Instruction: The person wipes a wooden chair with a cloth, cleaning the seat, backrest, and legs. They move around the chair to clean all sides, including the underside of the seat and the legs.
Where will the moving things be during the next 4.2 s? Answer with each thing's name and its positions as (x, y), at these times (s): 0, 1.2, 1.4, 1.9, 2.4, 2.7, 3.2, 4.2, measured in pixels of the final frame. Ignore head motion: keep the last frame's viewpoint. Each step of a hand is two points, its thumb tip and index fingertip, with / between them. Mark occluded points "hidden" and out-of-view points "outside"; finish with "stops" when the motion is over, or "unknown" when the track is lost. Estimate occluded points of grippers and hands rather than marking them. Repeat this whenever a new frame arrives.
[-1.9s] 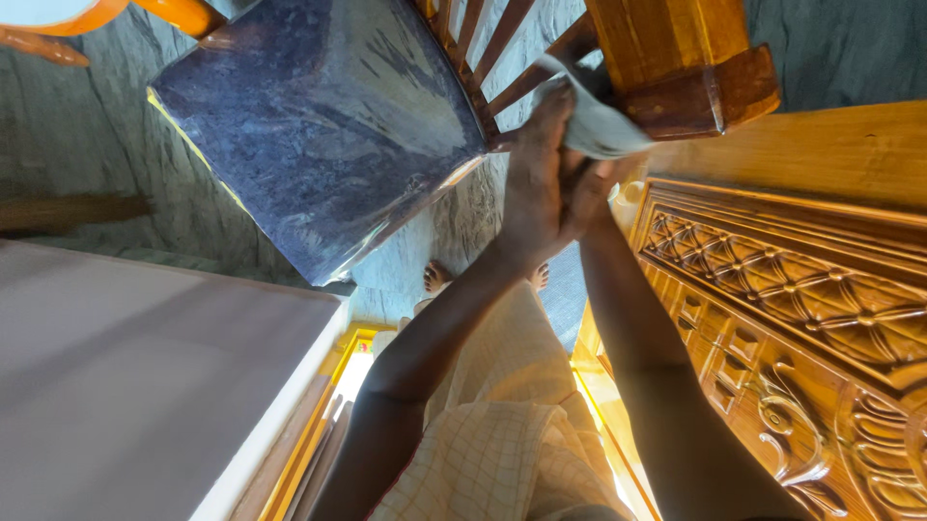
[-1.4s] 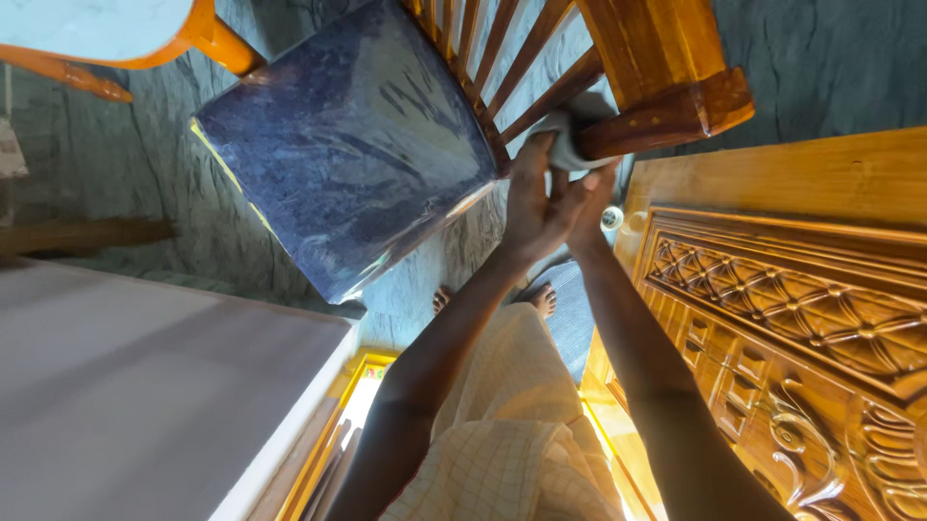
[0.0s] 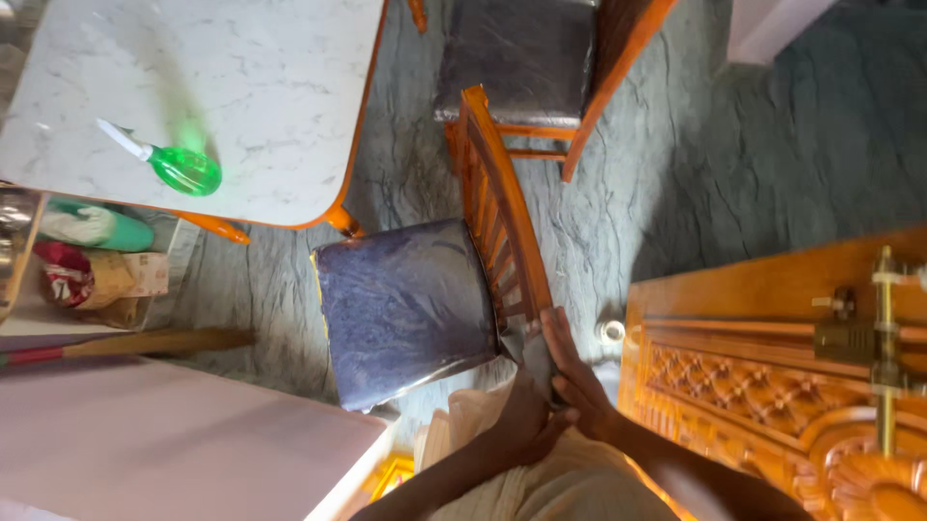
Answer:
grey cleaning cloth: (533, 356) (492, 145) (458, 80) (463, 99) (523, 221) (549, 275) (510, 194) (407, 182)
wooden chair with blue seat: (461, 297) (461, 297) (461, 297) (461, 297) (461, 297) (461, 297) (470, 290) (404, 315)
left hand: (575, 417)/(562, 360) (527, 153)/(471, 149) (491, 83)/(435, 83) (494, 115)/(449, 109) (557, 250)/(512, 229) (571, 301)/(531, 272) (612, 357)/(566, 322) (443, 454)/(412, 447)
right hand: (561, 386)/(552, 326) (514, 155)/(500, 129) (486, 84)/(501, 50) (488, 101)/(465, 105) (557, 242)/(540, 225) (583, 297)/(581, 276) (516, 214)/(536, 174) (419, 149)/(428, 155)

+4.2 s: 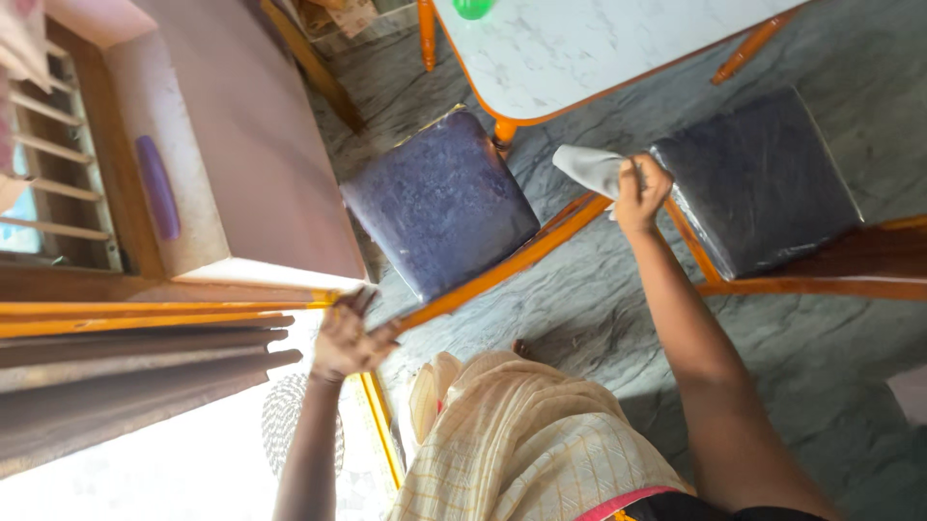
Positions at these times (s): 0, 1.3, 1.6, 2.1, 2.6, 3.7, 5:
grey cleaning cloth: (591, 169) (407, 37) (342, 95) (218, 115) (358, 115) (396, 173) (396, 128)
wooden chair with blue seat: (471, 239) (345, 118) stops
left hand: (403, 341)/(398, 314) (215, 138)/(164, 92) (239, 148)/(213, 113) (226, 167)/(200, 148) (372, 126)/(385, 123) (347, 180)/(342, 167) (396, 160)/(391, 144)
right hand: (627, 161)/(626, 171) (428, 38)/(439, 12) (338, 124)/(354, 71) (254, 153)/(214, 145) (397, 133)/(376, 98) (438, 140)/(443, 137) (421, 141)/(425, 135)

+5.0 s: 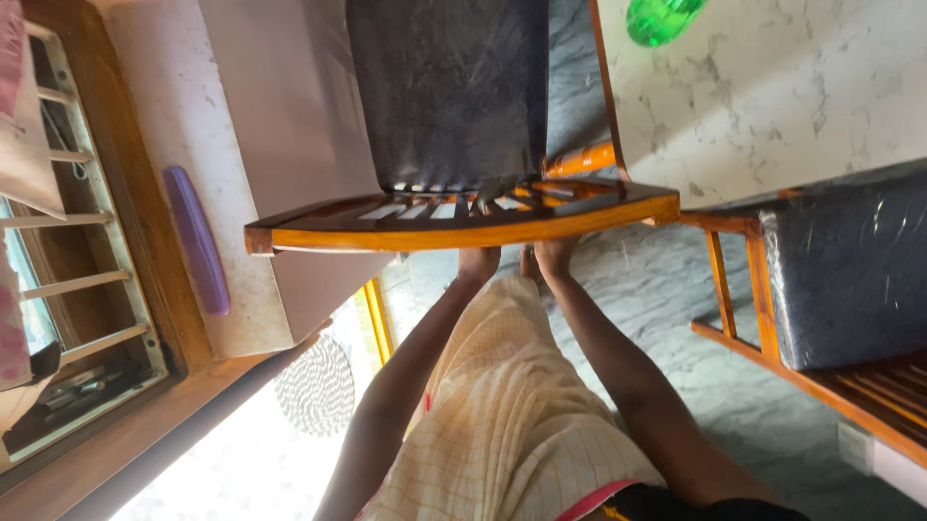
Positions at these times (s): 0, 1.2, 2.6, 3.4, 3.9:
grey cleaning cloth: (507, 191) (517, 189) (510, 219) (511, 236) (486, 197)
left hand: (499, 233)/(499, 215) (508, 230)/(490, 208) (503, 211)/(495, 213) (481, 241)/(482, 236) (465, 202)/(462, 199)

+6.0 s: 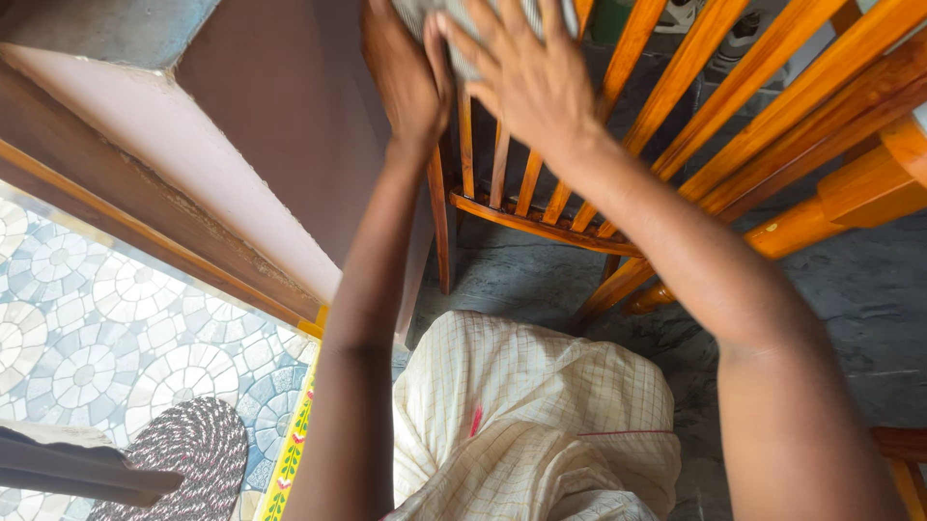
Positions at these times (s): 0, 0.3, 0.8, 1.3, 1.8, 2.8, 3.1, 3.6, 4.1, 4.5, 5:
grey cleaning cloth: (461, 29) (471, 164) (505, 142) (615, 29) (534, 233) (827, 46) (656, 193) (775, 171) (738, 189) (719, 199) (643, 262)
left hand: (437, 56)/(379, 20) (448, 167)/(407, 145) (504, 167)/(449, 134) unknown
right hand: (465, 88)/(444, 21) (481, 204)/(456, 173) (515, 174)/(511, 141) (631, 47)/outside (558, 258)/(557, 235) unknown

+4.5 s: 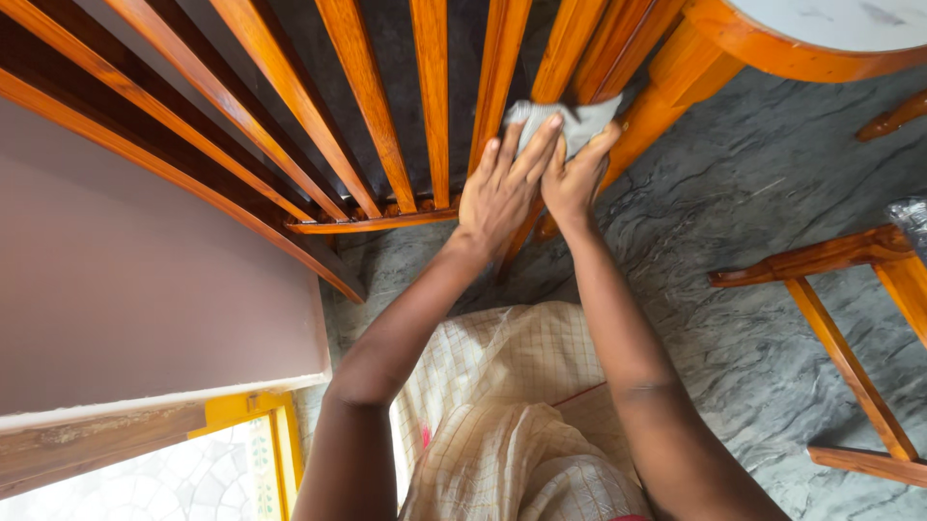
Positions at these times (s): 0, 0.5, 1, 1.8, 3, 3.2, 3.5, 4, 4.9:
grey cleaning cloth: (565, 123) (523, 206) (357, 236) (496, 200) (318, 230) (306, 249) (305, 250) (348, 291) (313, 257)
left hand: (526, 166)/(553, 124) (496, 250)/(508, 217) (347, 256)/(314, 234) (474, 240)/(473, 206) (317, 253)/(267, 245) (309, 275)/(274, 250) (302, 252)/(277, 237) (349, 283)/(325, 273) (323, 258)/(291, 244)
right hand: (556, 130)/(598, 115) (524, 217)/(558, 195) (360, 259)/(361, 233) (489, 217)/(518, 183) (328, 252)/(309, 232) (334, 279)/(312, 256) (316, 271)/(320, 230) (355, 311)/(363, 275) (329, 275)/(331, 242)

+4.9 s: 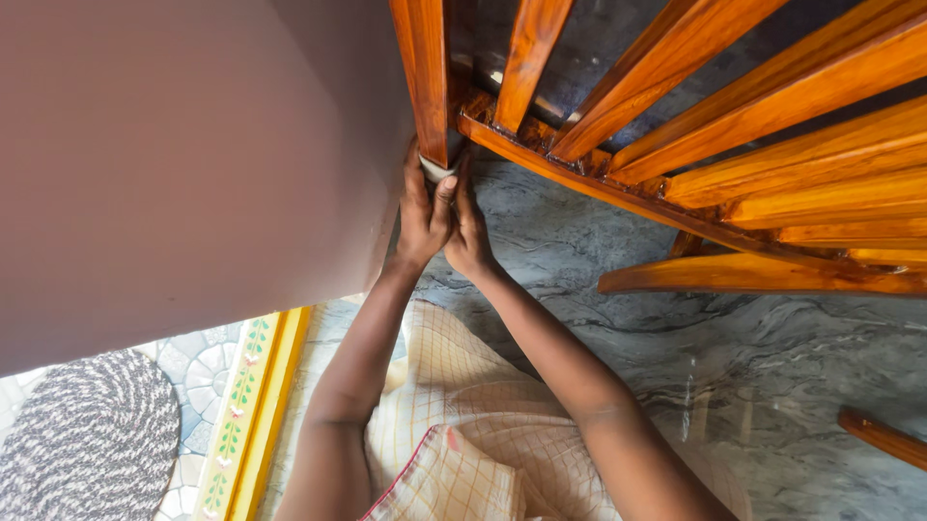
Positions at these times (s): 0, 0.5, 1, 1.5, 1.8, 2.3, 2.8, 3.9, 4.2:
grey cleaning cloth: (436, 168) (475, 222) (832, 291) (633, 276) (605, 291) (751, 283) (604, 294) (788, 268) (743, 261)
wooden chair with blue seat: (674, 137) (674, 137) (674, 137) (674, 137) (674, 137) (674, 137) (674, 137) (674, 137) (686, 111)
left hand: (451, 178)/(418, 134) (481, 236)/(468, 238) (748, 353)/(779, 259) (616, 314)/(636, 253) (606, 316)/(607, 260) (740, 320)/(735, 246) (616, 310)/(613, 269) (754, 302)/(828, 287) (697, 244)/(721, 180)
right hand: (441, 201)/(468, 157) (486, 238)/(487, 222) (822, 312)/outside (621, 280)/(644, 277) (607, 291)/(636, 275) (738, 296)/(775, 262) (601, 292)/(624, 275) (728, 260)/(830, 236) (694, 264)/(754, 228)

